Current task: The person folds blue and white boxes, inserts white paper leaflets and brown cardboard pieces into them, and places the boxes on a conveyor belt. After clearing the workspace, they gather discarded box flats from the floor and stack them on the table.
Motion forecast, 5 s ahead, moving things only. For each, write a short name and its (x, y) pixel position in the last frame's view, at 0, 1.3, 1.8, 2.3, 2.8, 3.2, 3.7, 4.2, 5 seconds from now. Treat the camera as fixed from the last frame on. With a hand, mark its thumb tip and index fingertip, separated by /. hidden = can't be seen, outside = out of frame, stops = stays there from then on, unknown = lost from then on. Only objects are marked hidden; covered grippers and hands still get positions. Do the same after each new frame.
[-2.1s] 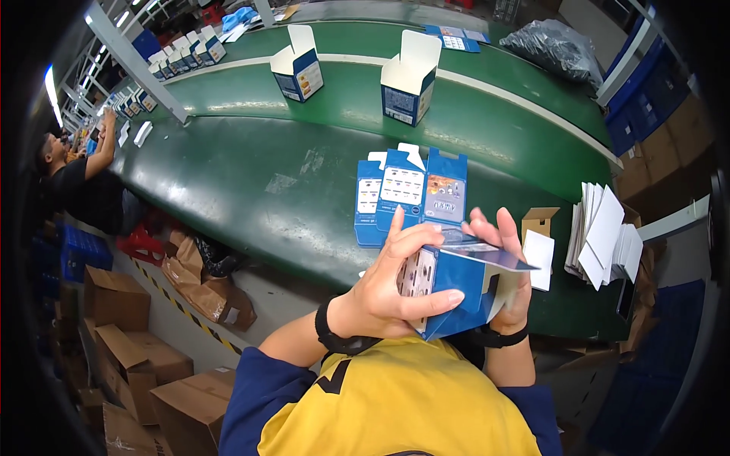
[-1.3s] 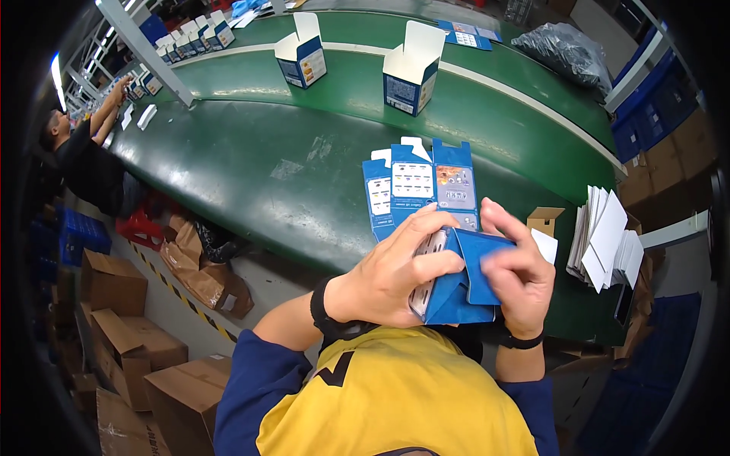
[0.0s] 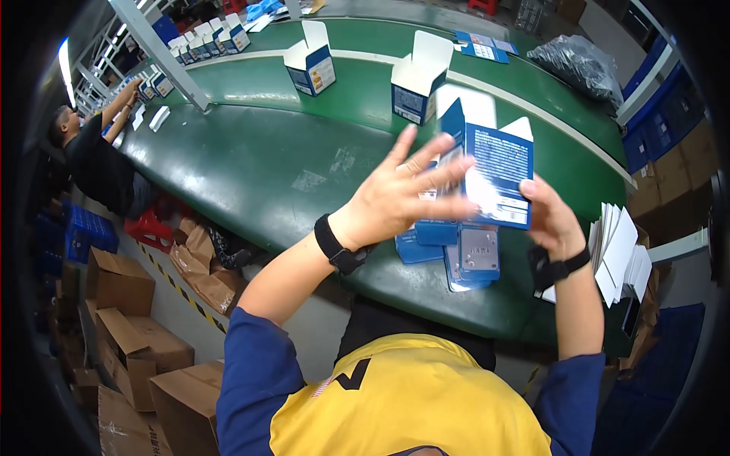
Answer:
blue and white carton: (485, 171) (481, 106) stops
blue and white carton: (462, 245) (442, 247) (496, 280) (516, 292) (507, 299) (499, 312) (544, 312) (527, 323) (516, 296)
left hand: (439, 210)/(472, 186) (418, 208)/(421, 181) (450, 305)/(456, 219) (459, 310)/(483, 293) (462, 321)/(476, 297) (447, 332)/(476, 304) (481, 315)/(488, 275) (467, 332)/(489, 298) (492, 340)/(492, 223)
right hand: (520, 177)/(497, 150) (433, 309)/(469, 254) (480, 329)/(539, 209) (502, 309)/(525, 229) (485, 326)/(502, 274) (459, 309)/(472, 257) (559, 311)/(534, 232) (529, 316)/(542, 237) (586, 300)/(561, 203)

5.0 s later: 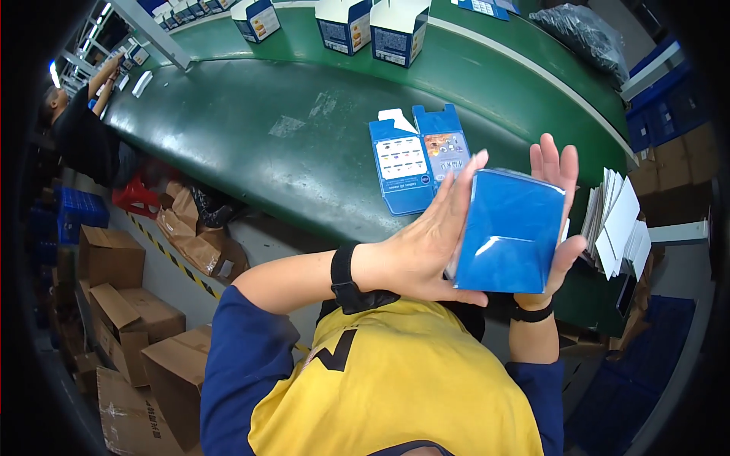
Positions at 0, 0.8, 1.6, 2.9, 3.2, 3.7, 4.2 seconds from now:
blue and white carton: (508, 231) (458, 47) (456, 24) stops
blue and white carton: (420, 157) (420, 157) (427, 163) (494, 245) (484, 243) (472, 245) (469, 253)
left hand: (479, 299)/(478, 160) (400, 210)/(417, 162) (397, 132)/(373, 107) (451, 261)/(489, 249) (458, 264)/(479, 244) (459, 267)/(494, 248) (460, 296)/(491, 230)
right hand: (591, 257)/(559, 148) (452, 70)/(498, 39) (455, 210)/(481, 160) (530, 263)/(540, 168) (503, 258)/(529, 183) (477, 252)/(489, 197) (464, 254)/(474, 196)

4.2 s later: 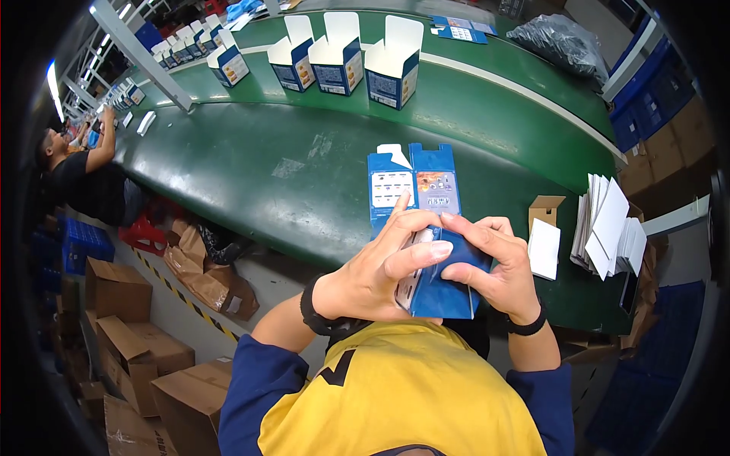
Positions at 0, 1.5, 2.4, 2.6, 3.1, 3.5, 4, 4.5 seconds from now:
blue and white carton: (443, 274) (441, 198) (409, 72) stops
blue and white carton: (413, 185) (413, 185) (413, 185) (407, 189) (423, 205) (478, 205) (492, 246) (497, 235)
left hand: (441, 314)/(452, 250) (413, 237)/(419, 241) (398, 219)/(375, 160) (404, 212)/(372, 161) (383, 176)/(382, 156) (447, 289)/(444, 197) (429, 254)/(438, 211) (455, 274)/(475, 256)
right hand: (443, 275)/(446, 221) (471, 159)/(464, 136) (441, 169)/(475, 130) (438, 215)/(470, 174) (416, 279)/(438, 207) (448, 271)/(503, 173) (479, 341)/(497, 194) (513, 259)/(523, 176)

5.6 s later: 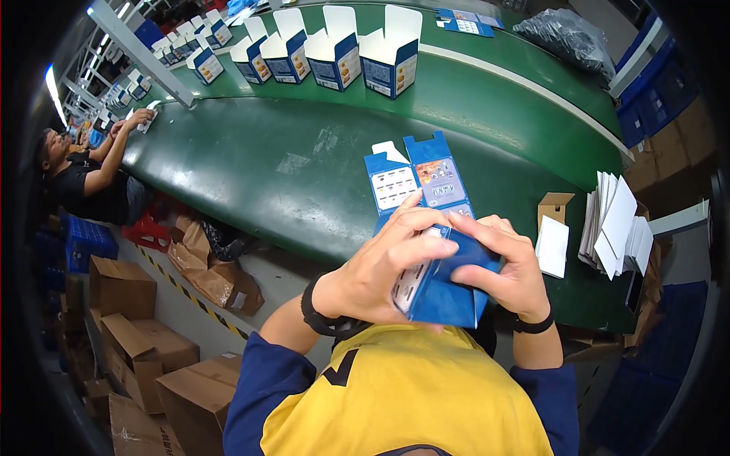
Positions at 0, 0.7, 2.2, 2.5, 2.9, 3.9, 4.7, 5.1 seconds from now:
blue and white carton: (443, 274) (463, 203) (466, 86) stops
blue and white carton: (416, 179) (416, 179) (443, 229) (472, 237) (479, 242) (505, 258) (490, 255) (523, 253)
left hand: (444, 324)/(456, 241) (446, 258)/(460, 236) (425, 175)/(416, 157) (459, 224)/(465, 196) (462, 291)/(452, 189) (494, 308)/(498, 255) (483, 312)/(512, 247) (507, 322)/(523, 250)
right hand: (449, 286)/(453, 217) (541, 216)/(498, 158) (447, 259)/(458, 212) (479, 237)/(503, 175) (497, 307)/(543, 184) (514, 254)/(551, 185) (482, 259)/(488, 208) (565, 260)/(533, 181)

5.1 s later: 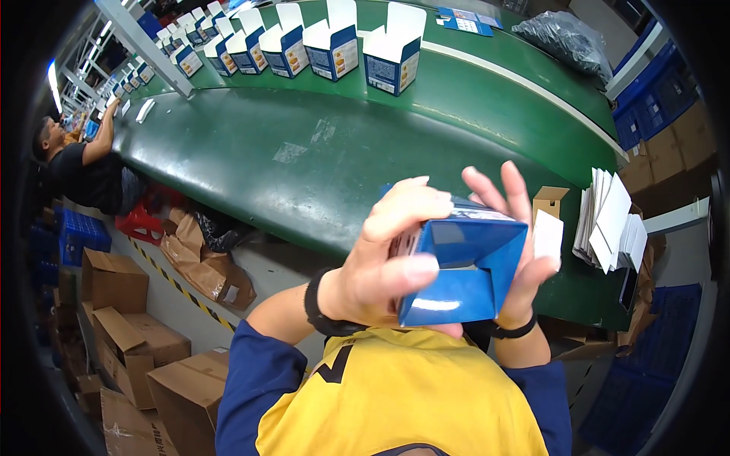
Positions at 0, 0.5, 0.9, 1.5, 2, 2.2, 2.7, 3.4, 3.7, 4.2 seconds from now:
blue and white carton: (459, 264) (463, 249) (462, 258) (437, 206) (412, 69) (421, 74) (450, 94) stops
left hand: (457, 342)/(457, 260) (460, 304)/(423, 168) (463, 312)/(434, 160) (412, 229)/(442, 245) (359, 241)/(351, 202) (360, 231)/(354, 197) (353, 213)/(348, 183) (337, 257)/(334, 250) (352, 267)/(350, 259) (365, 274)/(364, 265)
right hand: (533, 272)/(500, 170) (547, 318)/(533, 173) (514, 351)/(538, 188) (485, 191)/(442, 160) (411, 95)/(454, 54) (442, 142)/(480, 95) (457, 404)/(456, 403) (464, 417)/(462, 414) (474, 417)/(471, 416) (461, 414)/(461, 411)

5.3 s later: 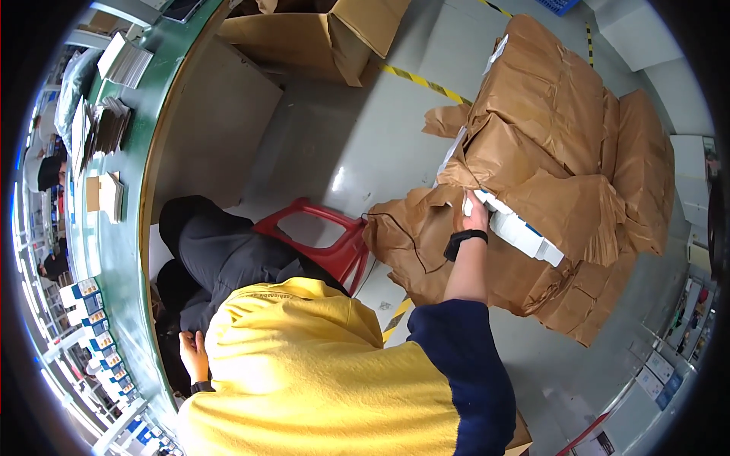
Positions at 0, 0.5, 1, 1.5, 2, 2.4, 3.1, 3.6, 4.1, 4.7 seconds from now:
stack of blue and white box flats: (493, 207) (468, 236) (464, 233) (466, 224) (462, 229) (459, 225) (454, 221) stops
left hand: (197, 332)/(191, 337) (196, 327)/(192, 335) (193, 327)/(191, 336) (189, 323)/(187, 333) (192, 319)/(191, 330) stops
right hand: (467, 192)/(466, 189) (443, 255)/(448, 247) (472, 245)/(463, 238) (488, 239)/(476, 234) (472, 210)/(487, 212) (472, 209)/(488, 211) (465, 205)/(486, 215) (471, 205)/(495, 210) (473, 204)/(499, 208) (472, 201)/(484, 210)

